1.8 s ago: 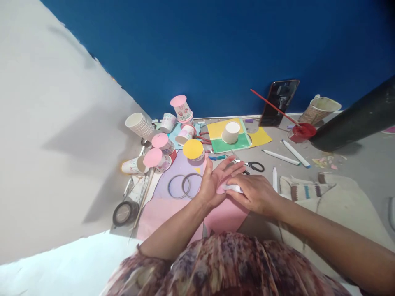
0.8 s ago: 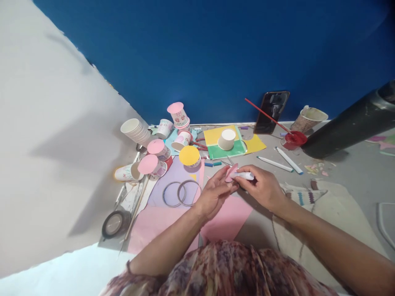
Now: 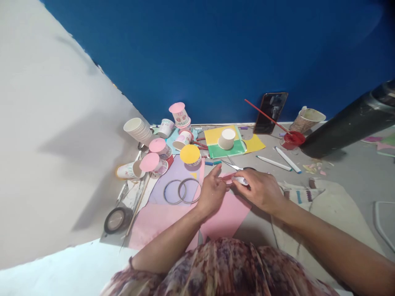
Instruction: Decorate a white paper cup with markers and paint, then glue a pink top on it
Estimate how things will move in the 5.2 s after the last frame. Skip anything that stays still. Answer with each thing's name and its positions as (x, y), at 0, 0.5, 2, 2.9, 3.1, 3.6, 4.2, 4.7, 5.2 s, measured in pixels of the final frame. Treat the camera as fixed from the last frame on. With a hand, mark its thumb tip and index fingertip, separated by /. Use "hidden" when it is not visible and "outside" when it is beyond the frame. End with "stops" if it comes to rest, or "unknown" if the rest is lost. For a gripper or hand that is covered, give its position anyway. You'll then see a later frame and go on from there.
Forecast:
pink paper circle: (229, 180) (226, 174) (227, 183) (225, 183) (226, 184) (225, 181) (220, 182) (221, 180) (224, 177)
white and blue glue tube: (241, 181) (243, 175) (237, 180) (238, 180) (239, 173) (232, 175) (227, 173) (238, 166) (240, 168)
left hand: (227, 184)/(220, 164) (228, 182)/(224, 168) (231, 184)/(235, 175) (230, 173)/(234, 179) (228, 172)/(231, 173) (234, 177)/(228, 173) (230, 175)/(225, 174) (215, 171)/(217, 165) (215, 173)/(214, 179)
right hand: (236, 179)/(236, 180) (236, 176)/(237, 176) (233, 181)/(232, 177) (233, 182)/(232, 179) (236, 175)/(236, 172) (232, 180)/(235, 173) (235, 173)/(236, 187) (240, 166)/(240, 170) (239, 170)/(239, 170)

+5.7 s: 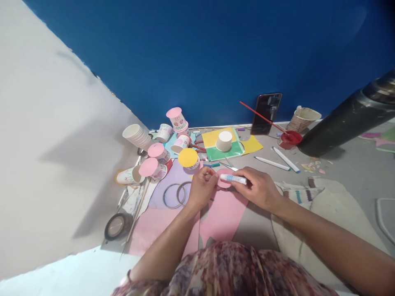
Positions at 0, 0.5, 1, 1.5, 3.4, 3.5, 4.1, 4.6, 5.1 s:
white and blue glue tube: (233, 178) (231, 185) (235, 177) (236, 176) (235, 174) (235, 175) (233, 176) (241, 167) (239, 167)
left hand: (219, 175)/(215, 178) (219, 178)/(217, 166) (221, 170)/(220, 165) (234, 182)/(236, 178) (231, 184)/(236, 170) (229, 183)/(238, 170) (225, 173)/(228, 169) (223, 177)/(220, 179) (220, 172)/(218, 178)
right hand: (231, 179)/(232, 178) (230, 186)/(231, 186) (233, 177)/(233, 176) (234, 177)/(233, 176) (233, 174)/(233, 177) (232, 176)/(232, 177) (232, 177)/(231, 176) (244, 164)/(241, 174) (241, 168)/(240, 172)

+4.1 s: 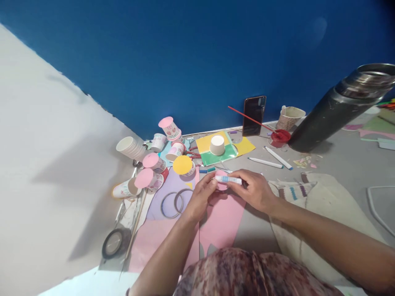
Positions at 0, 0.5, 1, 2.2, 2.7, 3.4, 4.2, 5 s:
pink paper circle: (221, 180) (218, 183) (215, 185) (221, 188) (223, 181) (223, 180) (224, 181) (218, 184)
white and blue glue tube: (228, 179) (234, 170) (231, 171) (228, 187) (229, 178) (231, 179) (227, 181) (237, 166)
left hand: (219, 178)/(223, 173) (218, 182)/(216, 184) (215, 176)/(213, 182) (204, 172)/(223, 172) (214, 174)/(220, 170) (228, 184)/(228, 171) (228, 191)/(222, 169) (218, 179)/(219, 177)
right hand: (227, 181)/(227, 180) (236, 167)/(235, 176) (234, 171)/(235, 175) (227, 188)/(222, 185) (228, 178)/(226, 179) (228, 181)/(225, 177) (229, 179)/(228, 186) (238, 169)/(235, 166)

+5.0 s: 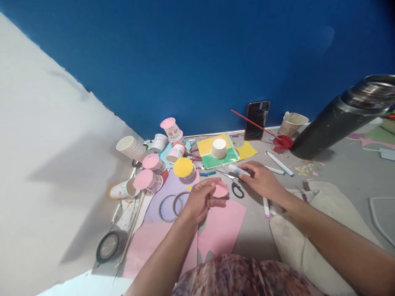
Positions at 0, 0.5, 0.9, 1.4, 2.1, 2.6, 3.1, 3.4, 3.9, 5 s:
pink paper circle: (219, 189) (216, 189) (227, 197) (231, 203) (230, 195) (245, 174) (255, 155) (263, 150) (248, 159) (250, 178)
plain white paper cup: (218, 148) (218, 148) (218, 148) (218, 148) (218, 148) (218, 148) (218, 148) (225, 164) (236, 176) (235, 175)
left hand: (219, 184)/(220, 181) (220, 183)/(220, 186) (227, 190)/(227, 189) (231, 197)/(234, 193) (237, 195)/(241, 192) (220, 171)/(212, 154) (227, 152)/(218, 139) (232, 164)/(226, 152) (242, 178)/(228, 158) (238, 174)/(227, 158)
right hand: (239, 174)/(237, 171) (239, 175)/(238, 172) (232, 197)/(216, 186) (235, 207)/(214, 192) (239, 202)/(215, 193) (250, 168)/(228, 171) (264, 145)/(244, 149) (268, 141)/(252, 145) (253, 154)/(238, 156) (248, 164)/(236, 153)

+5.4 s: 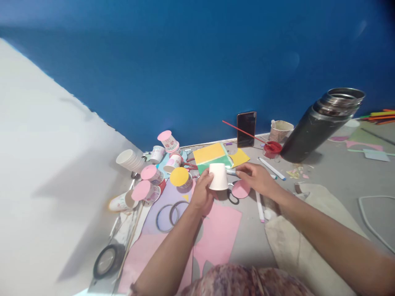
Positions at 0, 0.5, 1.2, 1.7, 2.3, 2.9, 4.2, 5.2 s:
pink paper circle: (241, 189) (247, 200) (237, 182) (224, 159) stops
plain white paper cup: (218, 177) (210, 173) (190, 192) (196, 193) (206, 195) (209, 192) (209, 197) (209, 199)
white marker with pink end: (259, 205) (259, 205) (259, 205) (259, 205) (252, 207) (244, 173) (229, 206) (231, 206)
left hand: (214, 171)/(216, 167) (202, 165)/(209, 162) (178, 182)/(190, 172) (187, 185)/(199, 180) (197, 186)/(209, 184) (201, 184)/(214, 185) (202, 188)/(211, 184) (205, 190)/(211, 183)
right hand: (235, 172)/(235, 171) (245, 185)/(243, 188) (241, 176)/(245, 182) (249, 168)/(251, 174) (259, 202)/(254, 208) (241, 174)/(240, 179) (222, 209)/(220, 211) (222, 205)/(221, 212)

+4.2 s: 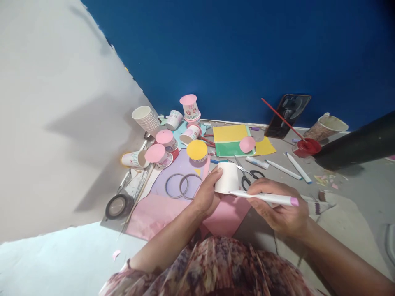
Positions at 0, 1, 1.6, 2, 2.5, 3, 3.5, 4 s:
plain white paper cup: (227, 178) (228, 180) (228, 181) (224, 177) (221, 175) (234, 193) (230, 183) (229, 184)
white marker with pink end: (264, 197) (264, 197) (279, 186) (270, 171) (271, 190) (272, 193) (278, 191) (267, 202)
left hand: (223, 168)/(230, 166) (227, 171)/(231, 165) (225, 170)/(230, 166) (219, 165)/(227, 168) (216, 164)/(226, 166) (234, 179)/(237, 180) (224, 170)/(233, 174) (229, 174)/(232, 173)
right hand: (250, 196)/(246, 197) (250, 193)/(247, 199) (261, 183)/(258, 185) (267, 174)/(260, 170) (293, 193)/(274, 179) (268, 194)/(269, 185) (286, 221)/(267, 186) (259, 200)/(255, 198)

